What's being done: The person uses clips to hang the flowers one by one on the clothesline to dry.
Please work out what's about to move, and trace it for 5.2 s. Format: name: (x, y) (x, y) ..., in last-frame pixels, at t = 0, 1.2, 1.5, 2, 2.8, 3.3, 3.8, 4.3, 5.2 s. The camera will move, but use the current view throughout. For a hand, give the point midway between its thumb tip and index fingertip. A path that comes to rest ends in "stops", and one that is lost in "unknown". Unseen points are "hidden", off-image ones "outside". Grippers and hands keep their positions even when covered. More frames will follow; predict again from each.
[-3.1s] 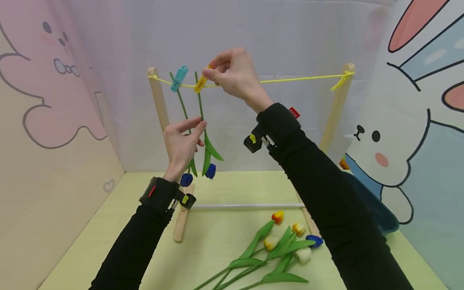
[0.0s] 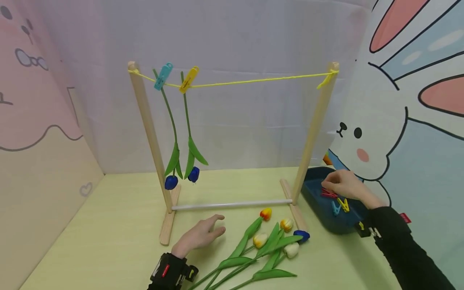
light blue clothespin: (336, 208) (336, 208) (336, 208) (336, 208) hidden hidden hidden (318, 196) (304, 191)
right hand: (322, 186) (326, 203) (325, 205) (325, 206) (327, 203) (329, 199) (327, 192) (312, 186) (301, 179)

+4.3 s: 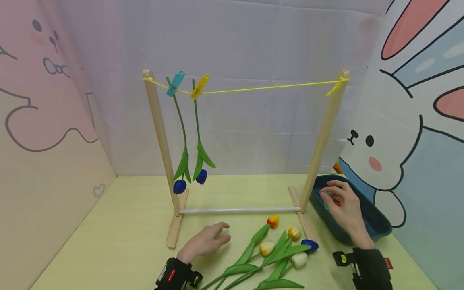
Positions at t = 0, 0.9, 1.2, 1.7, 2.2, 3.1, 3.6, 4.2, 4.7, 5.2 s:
light blue clothespin: (327, 204) (312, 199) (317, 195) (316, 192) (316, 192) (316, 192) (311, 187) stops
pale yellow tulip: (231, 270) (231, 270) (231, 270) (231, 270) (227, 267) (223, 249) (228, 218) (223, 212) (221, 206) (223, 202)
right hand: (321, 193) (309, 186) (317, 182) stops

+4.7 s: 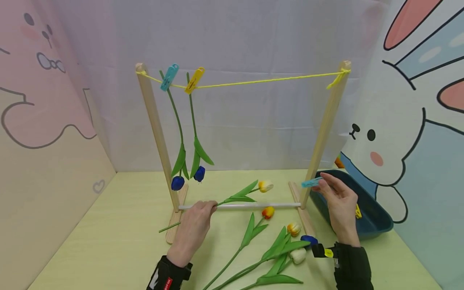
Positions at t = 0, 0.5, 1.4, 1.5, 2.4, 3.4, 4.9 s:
light blue clothespin: (312, 183) (311, 183) (310, 183) (310, 183) (309, 183) (303, 175) (278, 132)
pale yellow tulip: (220, 203) (221, 199) (215, 193) (213, 193) (205, 192) (212, 177) (217, 151)
left hand: (215, 209) (215, 203) (204, 195) (204, 194) (194, 189) (210, 176) (218, 149)
right hand: (319, 178) (319, 178) (318, 178) (318, 179) (316, 179) (310, 174) (287, 122)

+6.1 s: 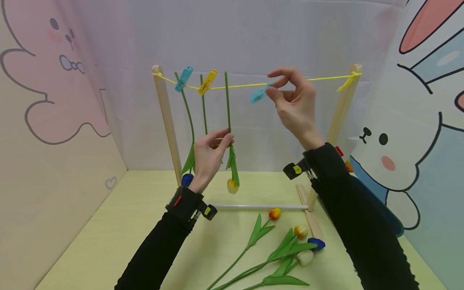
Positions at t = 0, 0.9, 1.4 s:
light blue clothespin: (260, 95) (237, 80) (231, 82)
right hand: (267, 82) (243, 59) (238, 60)

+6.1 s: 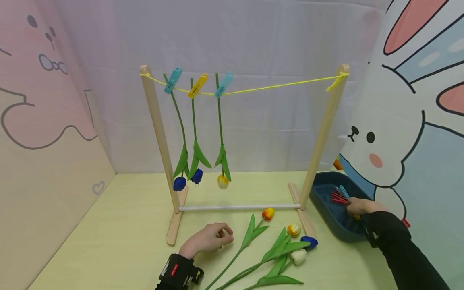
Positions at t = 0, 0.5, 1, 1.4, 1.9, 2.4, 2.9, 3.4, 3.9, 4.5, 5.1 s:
yellow clothespin: hidden hidden (351, 207) (345, 192) (319, 190) (317, 191) (318, 191) (317, 190) stops
red-orange tulip: (240, 251) (240, 251) (240, 251) (240, 251) (240, 251) (240, 251) (237, 250) (233, 245) (232, 247) (233, 226) (234, 201)
left hand: (232, 239) (232, 239) (232, 239) (232, 239) (233, 250) (231, 259) (230, 259) (227, 254) (225, 251) (222, 230) (223, 205)

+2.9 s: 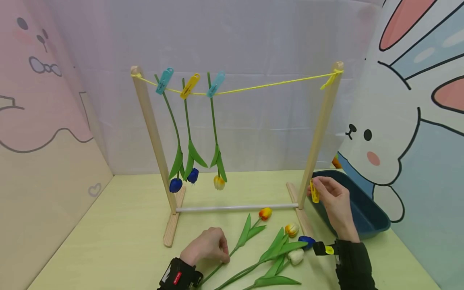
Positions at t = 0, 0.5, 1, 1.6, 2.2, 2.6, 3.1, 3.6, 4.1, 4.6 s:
yellow clothespin: (314, 191) (314, 189) (313, 188) (314, 188) (315, 187) (315, 188) (313, 188) (313, 184) (292, 150) (268, 105)
red-orange tulip: (234, 251) (230, 246) (229, 248) (230, 227) (230, 202) (221, 200) (216, 198) (222, 188) (234, 160) (235, 144)
left hand: (227, 260) (224, 255) (222, 253) (218, 231) (219, 206) (215, 199) (205, 196) (220, 185) (236, 156) (238, 141)
right hand: (311, 181) (312, 179) (312, 178) (313, 179) (316, 178) (315, 178) (313, 178) (313, 175) (295, 144) (272, 100)

